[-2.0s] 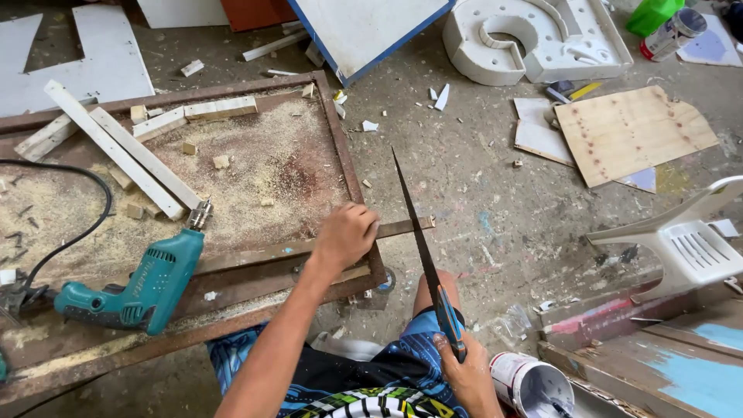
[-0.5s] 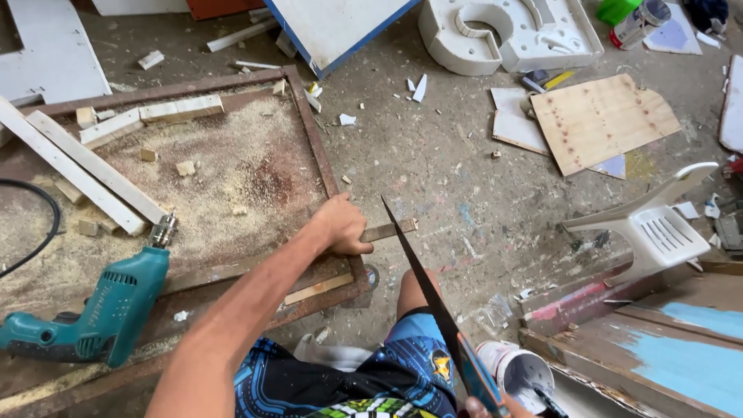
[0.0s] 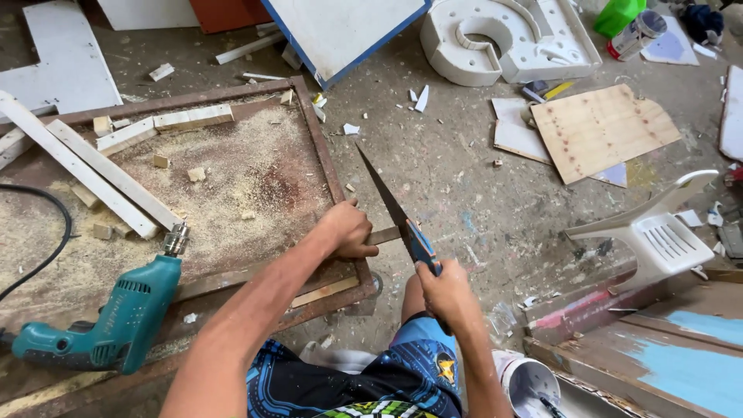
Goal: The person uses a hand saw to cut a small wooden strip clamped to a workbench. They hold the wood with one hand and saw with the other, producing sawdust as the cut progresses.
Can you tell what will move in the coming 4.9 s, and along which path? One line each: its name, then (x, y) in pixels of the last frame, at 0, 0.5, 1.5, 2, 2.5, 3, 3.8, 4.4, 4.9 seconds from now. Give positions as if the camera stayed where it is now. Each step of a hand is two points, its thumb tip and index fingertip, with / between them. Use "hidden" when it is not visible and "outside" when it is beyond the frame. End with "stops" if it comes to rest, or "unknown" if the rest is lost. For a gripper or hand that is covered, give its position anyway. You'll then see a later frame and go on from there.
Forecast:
hand saw with blue handle: (405, 226) (457, 309) (437, 282) (406, 239) (451, 285) (402, 232) (398, 219) (439, 281) (399, 211)
left hand: (378, 258)/(351, 244) (382, 250)/(349, 249) (372, 248)/(359, 228) (368, 251)/(357, 225) (391, 242)/(358, 233) (388, 243)/(359, 238) (388, 243)/(361, 233) (391, 241)/(359, 236) (389, 237)/(359, 228)
right hand: (415, 269)/(422, 293) (502, 390)/(508, 379) (471, 336)/(463, 296) (421, 298)/(425, 260) (501, 339)/(494, 294) (433, 299)/(433, 268) (420, 268)/(417, 242) (471, 340)/(471, 309) (417, 280)/(420, 250)

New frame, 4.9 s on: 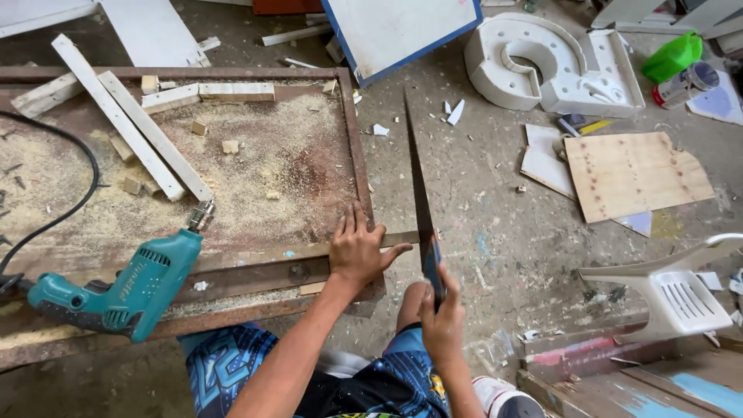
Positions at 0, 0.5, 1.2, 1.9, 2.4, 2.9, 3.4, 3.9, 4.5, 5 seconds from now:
hand saw with blue handle: (425, 221) (429, 262) (432, 306) (423, 228) (429, 277) (425, 267) (426, 262) stops
long thin wooden strip: (244, 254) (251, 258) (253, 255) (253, 255) (252, 239) stops
left hand: (410, 245)/(380, 231) (409, 250)/(380, 235) (413, 247)/(381, 233) (399, 230)/(380, 233) (390, 232)/(380, 230) (384, 223)/(372, 230) (377, 206)/(369, 225) stops

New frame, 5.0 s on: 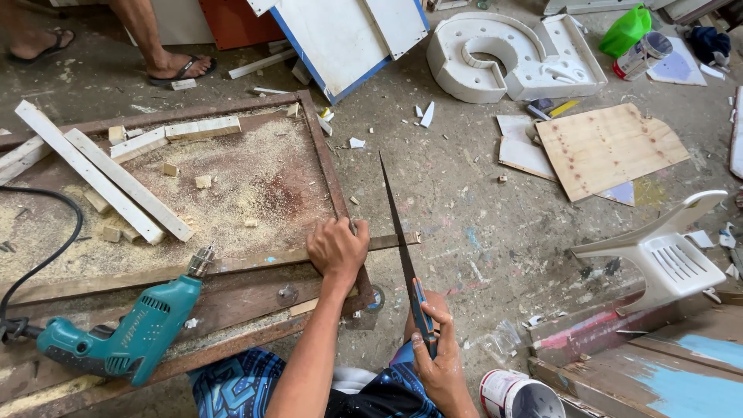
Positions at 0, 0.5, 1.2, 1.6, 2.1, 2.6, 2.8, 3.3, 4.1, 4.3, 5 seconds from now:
hand saw with blue handle: (406, 261) (407, 261) (406, 261) (407, 261) (407, 260) (407, 262) (411, 271) (438, 314) (424, 287) (427, 279) (417, 257)
right hand: (417, 333)/(421, 308) (417, 334)/(421, 308) (417, 334)/(421, 308) (418, 334)/(422, 308) (417, 334)/(421, 308) (416, 335)/(422, 309) (420, 349)/(426, 324) (475, 410)/(483, 360) (449, 360)/(453, 319) (462, 349)/(463, 299) (443, 302)/(443, 268)

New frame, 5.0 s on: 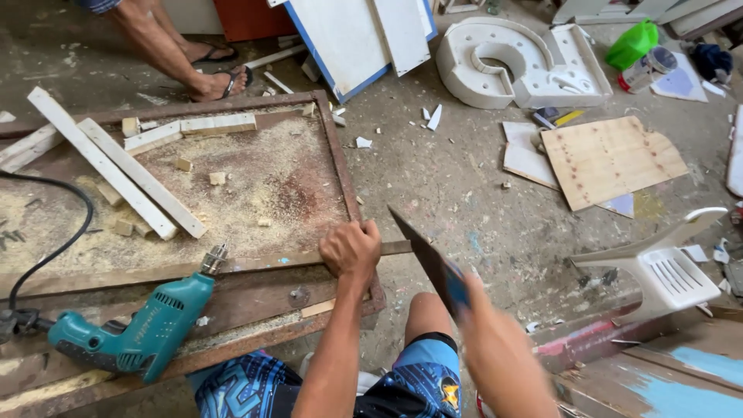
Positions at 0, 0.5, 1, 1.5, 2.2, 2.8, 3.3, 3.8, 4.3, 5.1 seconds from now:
hand saw with blue handle: (434, 265) (411, 233) (465, 321) (418, 242) (408, 229) (413, 242) (416, 244) (412, 235) (428, 289) (442, 317)
left hand: (361, 221)/(363, 241) (360, 224)/(361, 238) (362, 219)/(364, 240) (366, 231)/(361, 240) (364, 229)/(359, 237) (362, 223)/(359, 244) (379, 229)/(364, 237) (371, 214)/(347, 211) (371, 207)/(343, 202) (370, 208)/(342, 199)
right hand: (460, 310)/(459, 276) (425, 282)/(425, 249) (505, 399)/(504, 343) (438, 286)/(435, 251) (424, 268)/(420, 242) (427, 284)/(438, 247) (423, 281)/(420, 292) (412, 297)/(417, 311) (438, 363)/(431, 363) (461, 404)/(461, 400)

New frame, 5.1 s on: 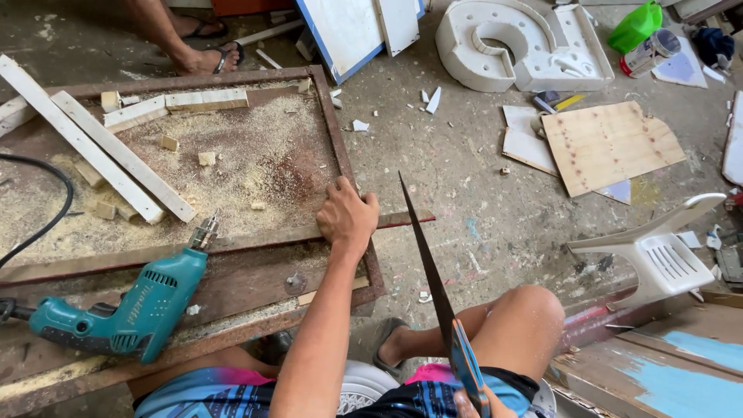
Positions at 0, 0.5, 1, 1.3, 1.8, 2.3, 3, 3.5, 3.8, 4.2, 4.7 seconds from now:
hand saw with blue handle: (442, 304) (443, 301) (444, 297) (450, 284) (452, 302) (461, 301) (438, 275) (453, 288) (413, 202) (445, 290) (449, 264)
left hand: (369, 192)/(339, 182) (368, 198)/(358, 196) (377, 196)/(358, 164) (379, 193)/(359, 164) (368, 214)/(375, 226) (376, 219)/(375, 230) (362, 214)/(370, 236) (367, 216)/(375, 235) (381, 227)/(374, 227) (364, 217)/(377, 234) (366, 219)/(375, 235)

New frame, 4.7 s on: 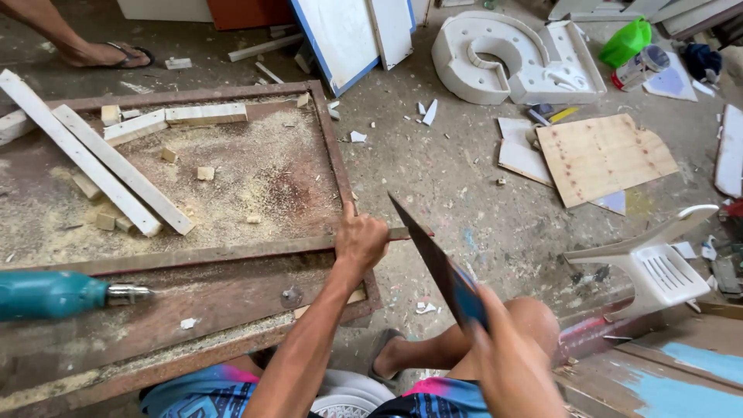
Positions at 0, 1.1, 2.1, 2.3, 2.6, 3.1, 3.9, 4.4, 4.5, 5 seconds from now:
hand saw with blue handle: (447, 276) (469, 318) (470, 324) (431, 252) (408, 218) (455, 317) (419, 242) (446, 288) (449, 292) (417, 237)
long thin wooden strip: (234, 251) (235, 263) (243, 264) (233, 265) (219, 260) (231, 258) (231, 258) (230, 257) (228, 258) (230, 264)
left hand: (364, 231)/(374, 247) (363, 227)/(374, 243) (366, 227)/(377, 244) (367, 229)/(375, 246) (384, 240)/(374, 238) (364, 223)/(377, 243) (363, 222)/(375, 244) (376, 233)/(377, 241) (373, 231)/(378, 245) (365, 227)/(376, 246)
right hand: (474, 330)/(481, 284) (511, 391)/(518, 348) (519, 416)/(518, 378) (453, 302)/(458, 269) (426, 264)/(425, 229) (501, 406)/(507, 376) (434, 319)/(448, 292) unknown

